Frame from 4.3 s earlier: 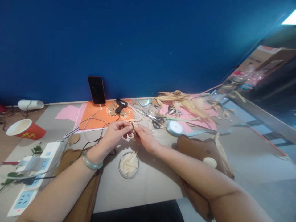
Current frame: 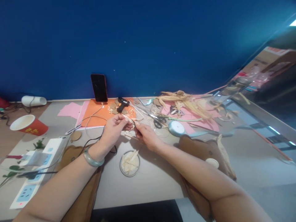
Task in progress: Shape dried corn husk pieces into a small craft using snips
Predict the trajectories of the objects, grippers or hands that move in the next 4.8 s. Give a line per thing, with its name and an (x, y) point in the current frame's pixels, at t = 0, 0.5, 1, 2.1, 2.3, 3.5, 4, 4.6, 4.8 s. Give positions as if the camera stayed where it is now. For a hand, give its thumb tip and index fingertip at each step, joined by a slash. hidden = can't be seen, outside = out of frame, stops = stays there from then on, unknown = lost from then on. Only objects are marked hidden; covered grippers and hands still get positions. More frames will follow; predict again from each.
small dark thread snips: (136, 126) (139, 122) (139, 123) (145, 119) (146, 119) (144, 122) (137, 125) stops
left hand: (130, 118)/(126, 121) (134, 124)/(129, 126) (132, 142)/(131, 144) (133, 126)/(132, 127) (135, 128)/(133, 127) (137, 130)/(135, 131) (137, 125)/(133, 127) stops
right hand: (136, 121)/(138, 132) (139, 117)/(142, 127) (138, 127)/(138, 127) (137, 120)/(140, 125) (138, 120)/(139, 126) (136, 124)/(139, 126) (139, 120)/(140, 130) stops

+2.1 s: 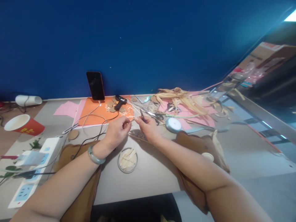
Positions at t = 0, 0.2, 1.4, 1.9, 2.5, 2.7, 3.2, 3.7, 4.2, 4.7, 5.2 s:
small dark thread snips: (142, 117) (143, 117) (141, 119) (134, 123) (134, 123) (134, 123) (135, 120) (132, 122) stops
small pale corn husk piece: (132, 120) (133, 122) (132, 123) (131, 121) (132, 121) (132, 122) (131, 120) (125, 116) stops
left hand: (130, 124)/(129, 125) (132, 126)/(130, 124) (135, 127)/(133, 129) (134, 122)/(130, 124) (134, 122)/(131, 124) (135, 122)/(131, 125) (133, 121)/(129, 123) (127, 115)/(124, 117) stops
right hand: (135, 117)/(137, 123) (135, 118)/(136, 123) (133, 122)/(136, 124) (136, 117)/(137, 128) (135, 118)/(137, 129) (135, 118)/(136, 129) (137, 116)/(137, 128) (133, 121)/(134, 132) stops

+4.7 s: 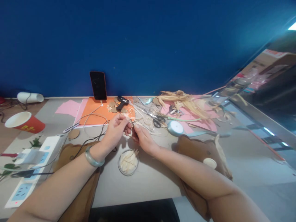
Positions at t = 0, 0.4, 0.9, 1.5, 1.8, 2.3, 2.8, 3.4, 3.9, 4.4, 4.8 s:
small dark thread snips: (133, 125) (132, 124) (133, 124) (133, 124) (137, 123) (144, 120) (144, 120) (139, 120) (135, 123) stops
small pale corn husk piece: (128, 119) (128, 119) (128, 119) (128, 119) (130, 121) (135, 123) (129, 120) (128, 117) stops
left hand: (131, 118)/(126, 121) (129, 116)/(125, 120) (131, 117)/(126, 121) (131, 118)/(126, 121) (131, 118)/(127, 121) (137, 127)/(133, 128) (134, 122)/(130, 124) (133, 120)/(129, 121) stops
right hand: (135, 124)/(134, 134) (135, 123)/(135, 135) (135, 123)/(135, 134) (135, 123)/(135, 135) (139, 120)/(137, 131) (135, 123)/(136, 124) (135, 124)/(138, 126) (136, 122)/(136, 128) (137, 121)/(135, 131) stops

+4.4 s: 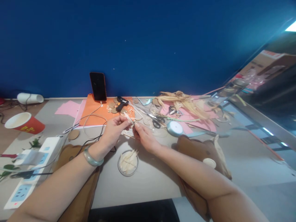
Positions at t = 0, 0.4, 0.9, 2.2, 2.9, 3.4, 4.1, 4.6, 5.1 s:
small dark thread snips: (134, 124) (134, 124) (137, 124) (135, 127) (135, 126) (149, 111) (140, 122) (145, 117) (140, 122)
small pale corn husk piece: (128, 117) (128, 117) (128, 117) (133, 125) (133, 124) (132, 126) hidden hidden hidden
small pale corn husk piece: hidden hidden hidden hidden hidden hidden hidden (137, 126) (131, 123)
left hand: (132, 120)/(128, 122) (132, 121)/(128, 122) (132, 120)/(127, 122) (137, 127)/(133, 131) (137, 127)/(133, 131) (135, 130)/(132, 135) (134, 157)/(129, 156) (136, 132)/(137, 130) (133, 121)/(130, 124)
right hand: (136, 122)/(135, 132) (135, 122)/(136, 133) (138, 120)/(136, 130) (136, 121)/(137, 133) (136, 121)/(136, 133) (146, 112)/(146, 119) (142, 125)/(141, 125) (140, 122)/(143, 124) (132, 127)/(136, 129)

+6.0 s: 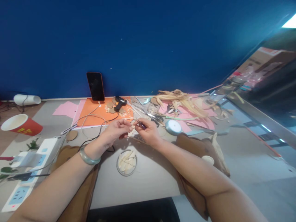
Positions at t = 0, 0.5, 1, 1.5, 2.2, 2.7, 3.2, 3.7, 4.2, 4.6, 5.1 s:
small dark thread snips: (141, 125) (137, 118) (132, 123) (132, 123) (132, 122) (133, 123) (131, 124) (131, 124) (133, 123) (131, 124) (130, 125)
small pale corn husk piece: (133, 125) (129, 123) (130, 124) (130, 124) (130, 124) (125, 118) (125, 120) stops
left hand: (135, 129)/(130, 127) (133, 125)/(128, 125) (133, 123)/(128, 126) (133, 125)/(128, 127) (133, 124)/(127, 128) (126, 118)/(122, 121) (127, 120)/(123, 124) stops
right hand: (137, 126)/(133, 126) (138, 117)/(136, 126) (134, 123)/(134, 132) (134, 123)/(134, 132) (133, 122)/(135, 131) (135, 121)/(134, 132) (134, 123)/(133, 133) stops

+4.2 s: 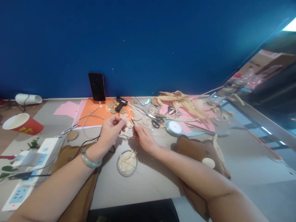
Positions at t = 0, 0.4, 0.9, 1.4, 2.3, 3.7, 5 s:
small dark thread snips: (134, 123) (132, 124) (131, 125) (133, 124) (132, 125) (132, 126) (142, 122)
small pale corn husk piece: (126, 121) (127, 121) (128, 122) (127, 121) (130, 125) (130, 126) (130, 123)
left hand: (127, 120)/(123, 124) (126, 120)/(123, 124) (127, 121)/(124, 125) (128, 120)/(124, 125) (133, 128)/(130, 131) (134, 129)/(130, 132) (133, 123)/(129, 124)

